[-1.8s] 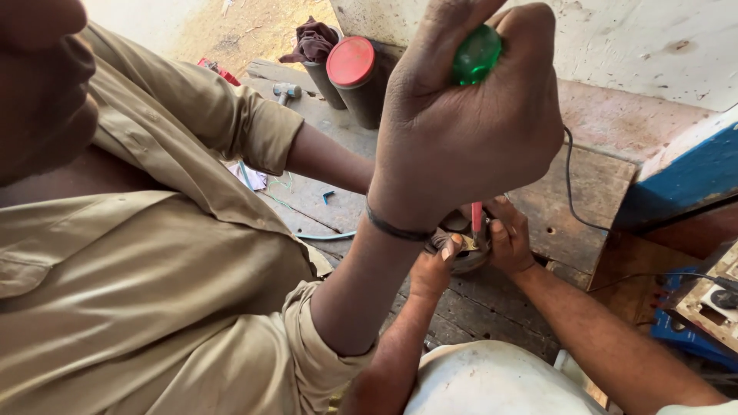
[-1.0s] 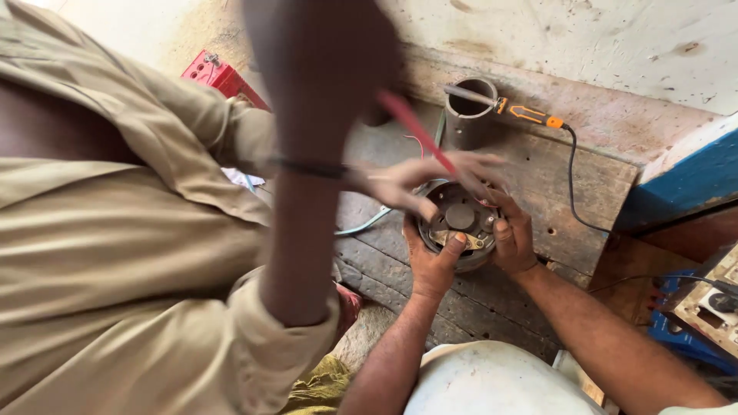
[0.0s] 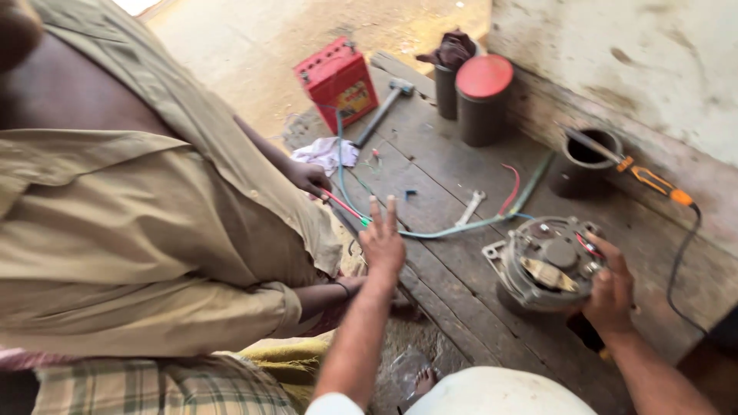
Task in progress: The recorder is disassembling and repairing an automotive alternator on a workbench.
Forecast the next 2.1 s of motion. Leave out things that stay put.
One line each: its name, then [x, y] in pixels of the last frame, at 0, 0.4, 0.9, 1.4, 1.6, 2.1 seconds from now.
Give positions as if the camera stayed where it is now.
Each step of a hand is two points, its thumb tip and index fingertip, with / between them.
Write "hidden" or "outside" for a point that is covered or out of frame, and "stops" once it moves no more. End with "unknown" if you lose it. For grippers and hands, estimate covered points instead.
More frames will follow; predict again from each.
screwdriver with green handle and red shaft: [346, 207] [355, 215] [552, 210] [715, 202] [670, 194] [644, 199]
left hand: [389, 234]/[390, 199] [369, 220]/[371, 219] [570, 205]/[556, 189] [519, 265]/[509, 243] [528, 272]/[514, 256] [526, 269]/[517, 260]
right hand: [604, 272]/[591, 237] [606, 271]/[591, 244] [618, 243]/[714, 171] outside outside outside

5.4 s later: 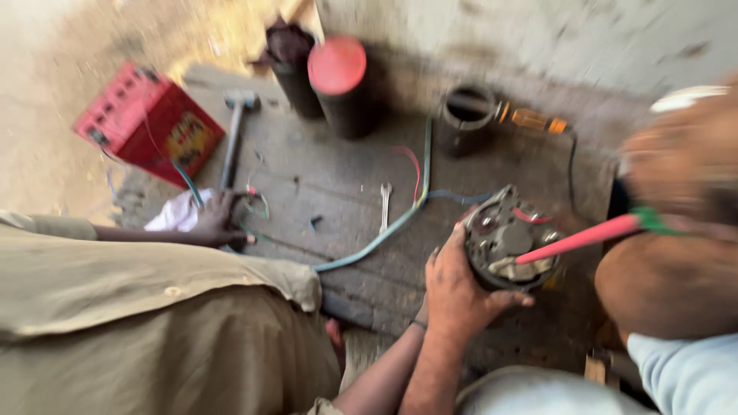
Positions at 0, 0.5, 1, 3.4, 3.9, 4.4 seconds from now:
screwdriver with green handle and red shaft: hidden outside outside hidden hidden [695, 275]
grey metal alternator: [510, 242] [531, 241] [529, 241] [506, 245] [520, 248] [525, 258]
left hand: [530, 308]/[462, 225] [556, 270]/[546, 248] [589, 275]/[577, 258] [537, 278]/[458, 225] [479, 270]/[461, 241] [587, 337]/[569, 305]

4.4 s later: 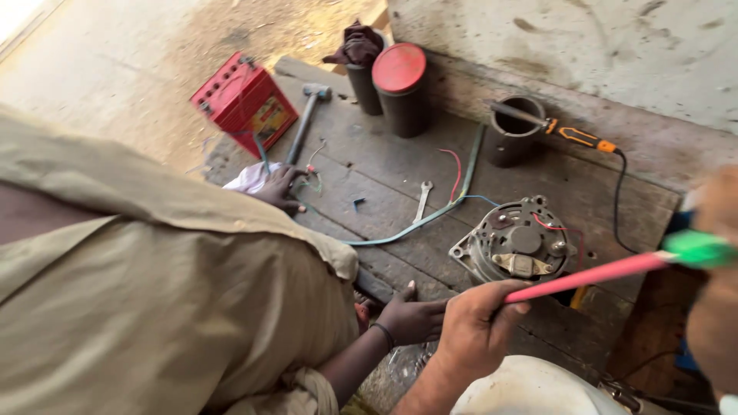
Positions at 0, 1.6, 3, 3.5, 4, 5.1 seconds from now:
screwdriver with green handle and red shaft: [623, 269] [386, 209] stops
grey metal alternator: [517, 247] [517, 247] [517, 247] [517, 247] [502, 275] [498, 256]
left hand: [524, 308]/[518, 284] [361, 278]/[357, 268] unknown
right hand: [718, 183]/[710, 161] [591, 340]/[596, 321] [560, 370]/[550, 345] [576, 367]/[561, 339] [493, 260]/[486, 243] [495, 248]/[488, 237]

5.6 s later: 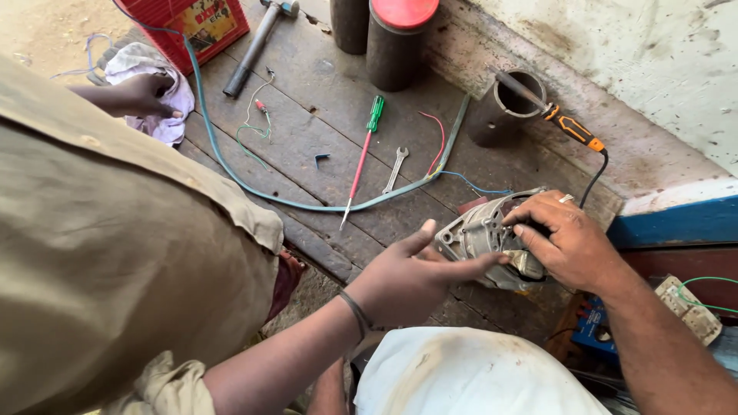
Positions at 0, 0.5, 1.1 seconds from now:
left hand: [424, 233]/[496, 262] [357, 316]/[348, 311] [356, 311]/[349, 316]

